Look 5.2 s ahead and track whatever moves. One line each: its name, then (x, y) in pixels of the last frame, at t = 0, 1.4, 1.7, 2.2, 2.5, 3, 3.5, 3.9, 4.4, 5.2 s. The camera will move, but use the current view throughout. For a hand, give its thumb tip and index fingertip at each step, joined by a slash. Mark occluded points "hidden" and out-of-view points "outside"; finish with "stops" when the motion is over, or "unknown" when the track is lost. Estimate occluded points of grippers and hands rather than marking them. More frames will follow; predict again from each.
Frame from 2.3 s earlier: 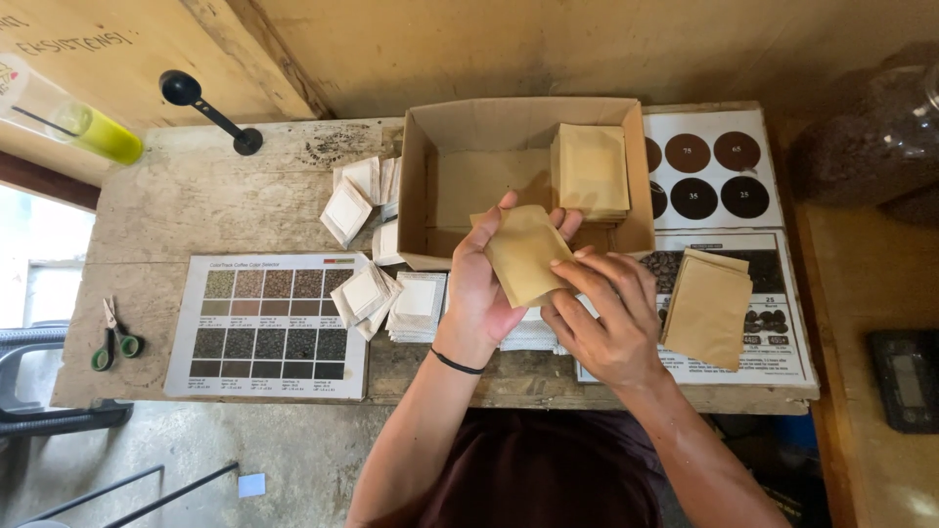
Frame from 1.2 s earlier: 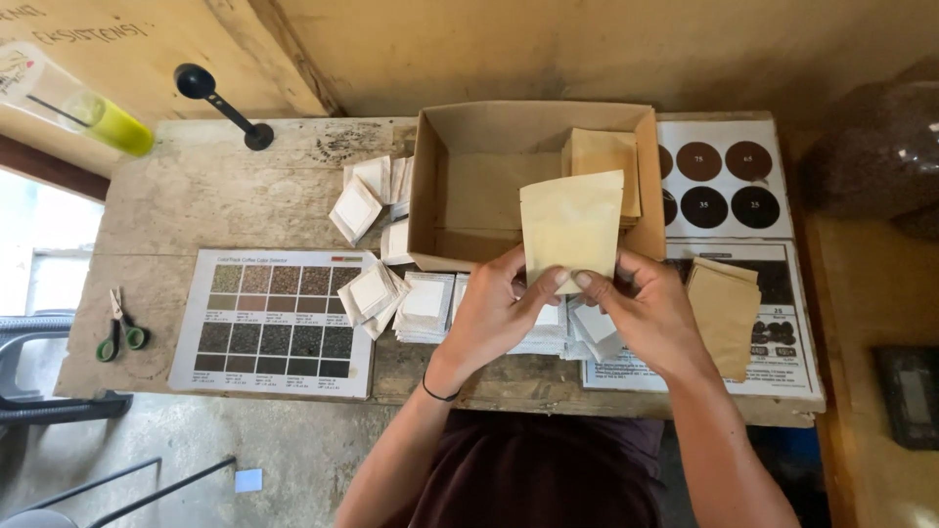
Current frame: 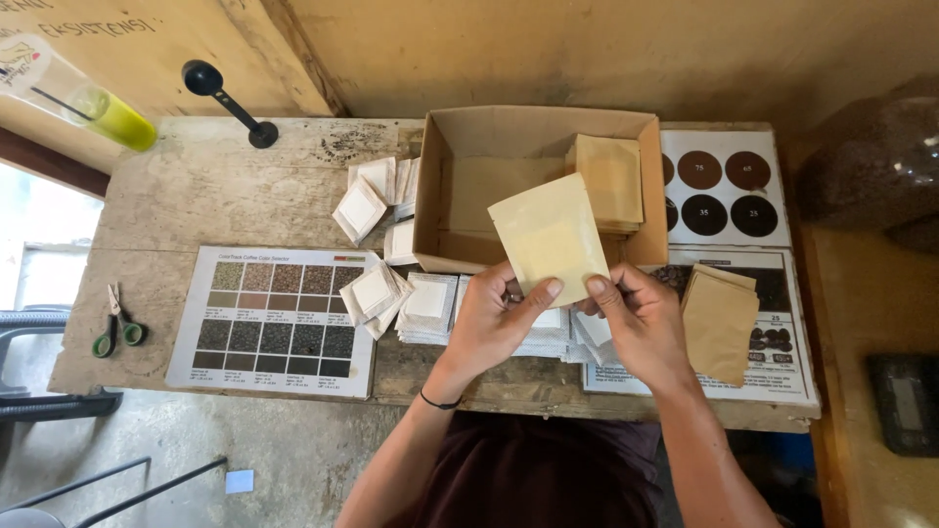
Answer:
kraft paper pouch: (549, 242) (557, 288) (549, 290) (533, 307) (563, 257) (606, 177) (611, 175) (622, 166) (618, 170) (613, 183)
left hand: (560, 281)/(558, 282) (557, 288)/(550, 308) (540, 303)/(543, 308) (526, 336)/(522, 337) (546, 276)/(531, 286) (597, 173)/(573, 175) (618, 173)/(576, 139) (629, 126)/(589, 132) (620, 141)/(584, 147) (610, 125)/(576, 152)
right hand: (593, 277)/(588, 301) (585, 271)/(587, 296) (570, 294)/(580, 314) (551, 340)/(558, 357) (590, 292)/(592, 301) (645, 186)/(667, 179) (656, 186)/(673, 168) (660, 180)/(674, 151) stops

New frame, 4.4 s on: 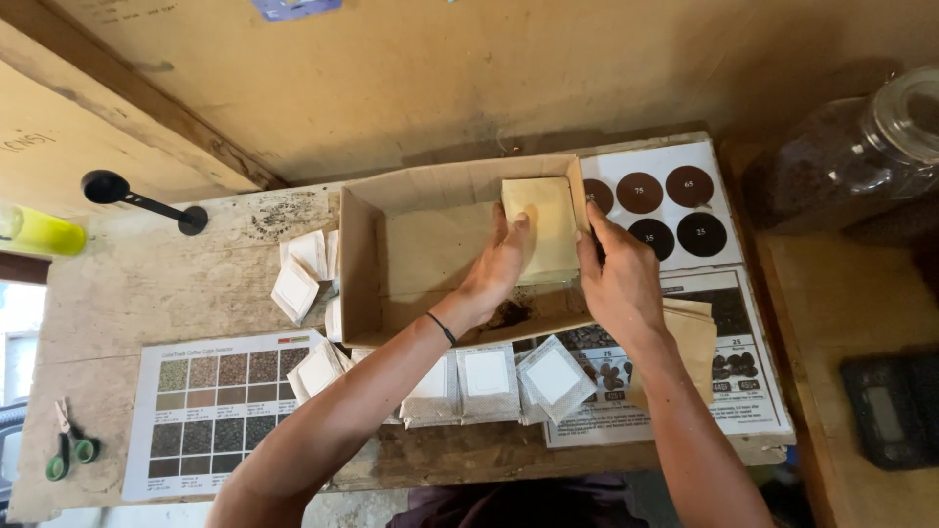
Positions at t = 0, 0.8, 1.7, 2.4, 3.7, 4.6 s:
kraft paper pouch: (693, 352) (693, 352) (693, 352) (673, 344) (587, 393) (502, 216)
left hand: (523, 214)/(498, 211) (504, 204)/(490, 217) (510, 344)/(523, 339) (497, 461)/(508, 454) (540, 479)/(539, 464) (454, 282)/(455, 265)
right hand: (582, 236)/(589, 207) (580, 235)/(587, 206) (659, 327)/(657, 323) (647, 427)/(657, 395) (610, 430)/(618, 425) (539, 233)/(533, 212)

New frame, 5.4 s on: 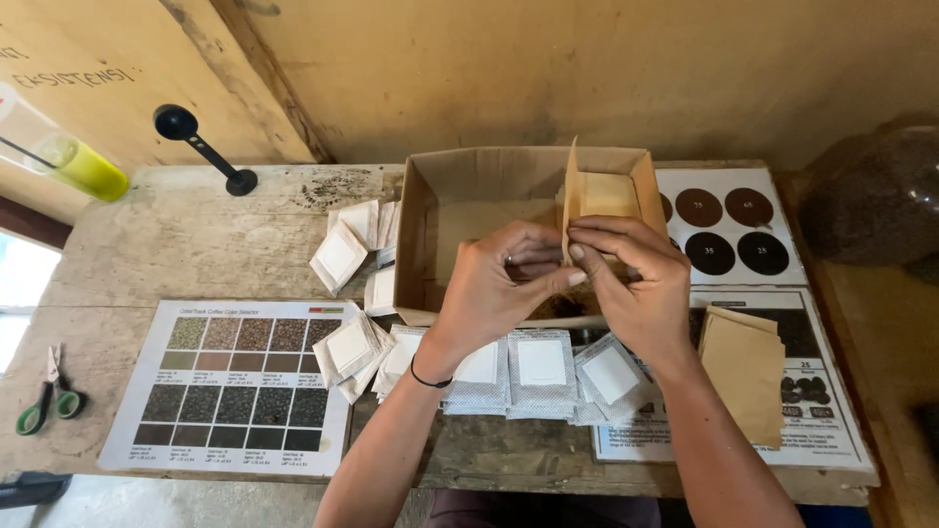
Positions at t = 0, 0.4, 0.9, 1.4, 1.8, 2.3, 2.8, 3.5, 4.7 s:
kraft paper pouch: (569, 205) (565, 207) (567, 205) (570, 202) (564, 191) (565, 219) (555, 214) (538, 217) (504, 235)
left hand: (584, 275)/(567, 238) (578, 274)/(564, 255) (577, 263)/(570, 260) (571, 260)/(569, 258) (559, 257)/(562, 258) (494, 208)/(494, 193) (483, 207)/(489, 218) (480, 213)/(484, 230) (409, 217)/(460, 153)
right hand: (578, 242)/(570, 231) (579, 242)/(571, 233) (579, 242)/(571, 233) (581, 242)/(571, 232) (578, 245)/(573, 233) (600, 244)/(620, 248) (599, 237)/(622, 243) (594, 242)/(587, 237) (574, 265)/(546, 229)

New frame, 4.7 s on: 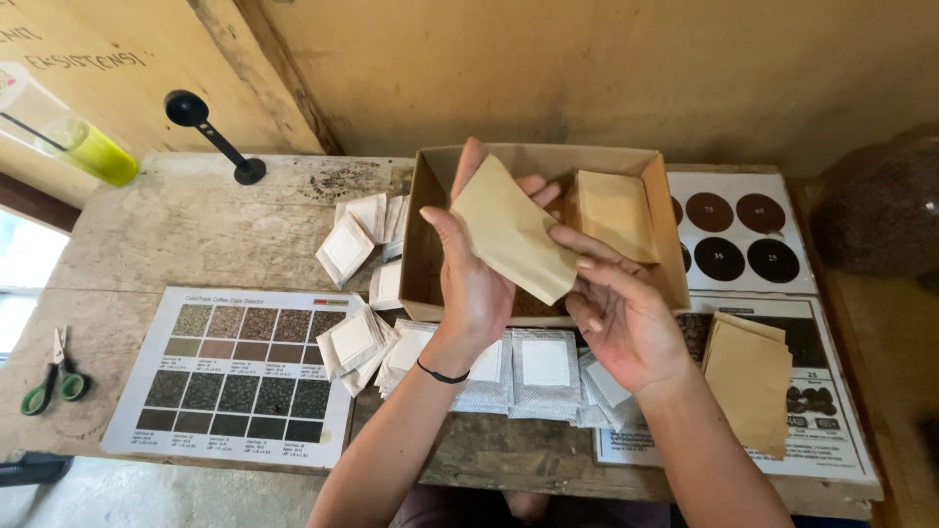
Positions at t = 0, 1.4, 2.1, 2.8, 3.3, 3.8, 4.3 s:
kraft paper pouch: (515, 230) (499, 239) (504, 239) (510, 246) (525, 246) (533, 252) (513, 241)
white drip coffee sachet: (609, 384) (609, 384) (609, 384) (609, 384) (609, 384) (630, 383) (639, 365)
left hand: (420, 209)/(472, 145) (476, 196)/(485, 187) (486, 205)/(482, 193) (506, 210)/(506, 193) (520, 215)/(507, 186) (531, 222)/(521, 189) (500, 205)/(497, 188)
right hand: (585, 263)/(557, 225) (516, 286)/(517, 275) (512, 297)/(513, 272) (522, 288)/(547, 285) (650, 358)/(647, 337) (607, 399)/(644, 355) (646, 356)/(650, 352)

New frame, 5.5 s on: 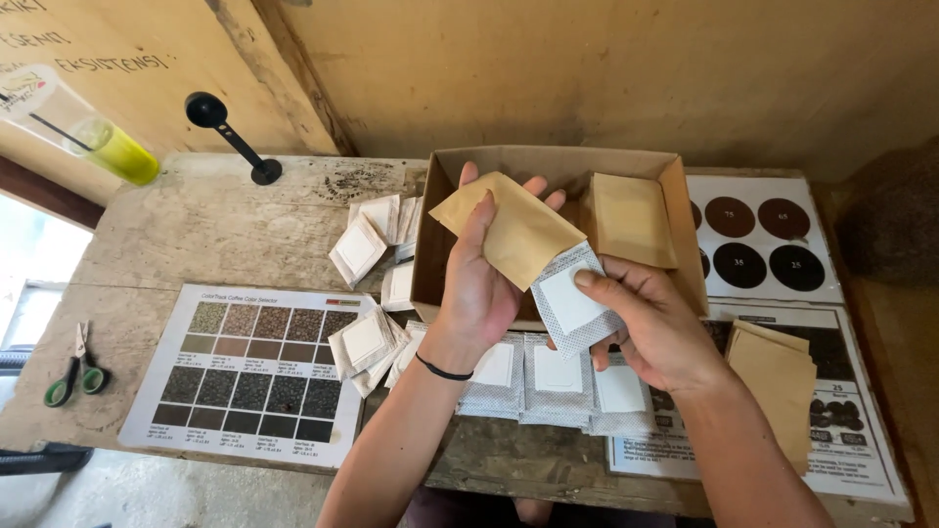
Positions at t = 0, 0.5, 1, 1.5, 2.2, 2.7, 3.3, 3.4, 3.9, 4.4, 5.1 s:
kraft paper pouch: (509, 227) (519, 231) (523, 234) (524, 235) (525, 229) (520, 224) (533, 225) (535, 224) (584, 246) (569, 234) (563, 233)
white drip coffee sachet: (575, 298) (580, 304) (581, 310) (578, 315) (585, 307) (590, 288) (601, 277) (604, 275) (672, 223) (662, 225) (647, 229)
left hand: (487, 200)/(470, 165) (500, 201)/(481, 170) (511, 203)/(494, 158) (518, 208)/(506, 146) (519, 214)/(502, 138) (514, 211)/(480, 139) (534, 219)/(482, 146) (537, 222)/(484, 147) (563, 246)/(556, 207) (527, 213)/(535, 213) (508, 213)/(531, 226)
right hand: (575, 277)/(556, 284) (595, 270)/(564, 283) (589, 281)/(564, 294) (576, 311)/(564, 286) (578, 314)/(570, 282) (589, 308)/(586, 267) (601, 286)/(602, 254) (600, 281)/(600, 251) (644, 239)/(670, 219) (643, 241)/(659, 221) (641, 244)/(648, 228)

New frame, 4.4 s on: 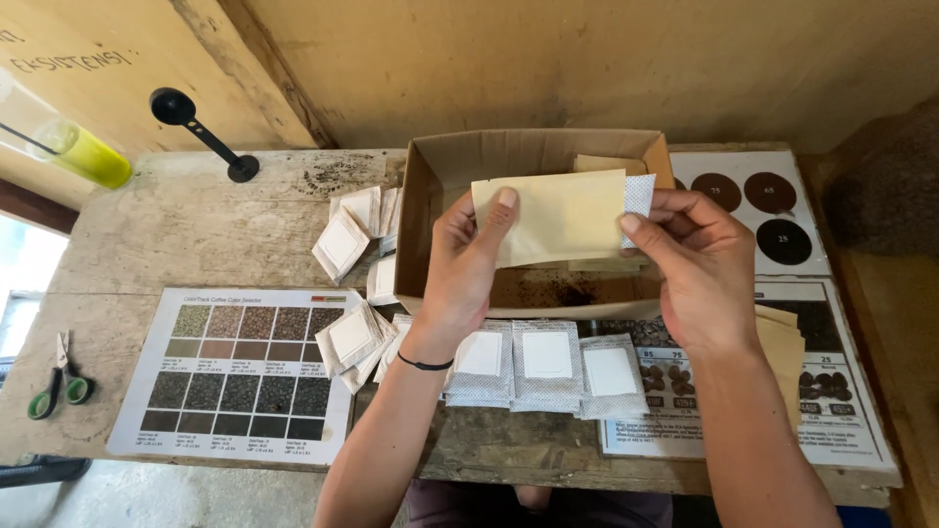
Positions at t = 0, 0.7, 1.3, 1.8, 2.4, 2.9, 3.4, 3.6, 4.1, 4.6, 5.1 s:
kraft paper pouch: (550, 217) (543, 216) (550, 218) (535, 225) (505, 231) (507, 230) (512, 231) (514, 233) (506, 226) (568, 204) (601, 182)
white drip coffee sachet: (638, 202) (625, 207) (629, 204) (571, 274) (515, 291) (517, 283) (521, 279) hidden hidden hidden hidden
left hand: (507, 197)/(515, 197) (487, 198)/(511, 211) (495, 198)/(519, 210) (483, 184)/(539, 178) (489, 194)/(517, 178) (483, 189)/(507, 174) (490, 192)/(509, 167) (489, 197)/(510, 174) (496, 190)/(526, 169) (562, 213)/(577, 214) (580, 243)/(580, 245)
right hand: (624, 221)/(640, 199) (623, 223)/(630, 207) (602, 241)/(613, 212) (587, 254)/(579, 250) (542, 266)/(527, 268) (536, 268)/(536, 271) (537, 269)/(544, 275) (536, 277)/(549, 277) (557, 295)/(569, 293) (589, 253)/(586, 261) (602, 229)/(595, 236)

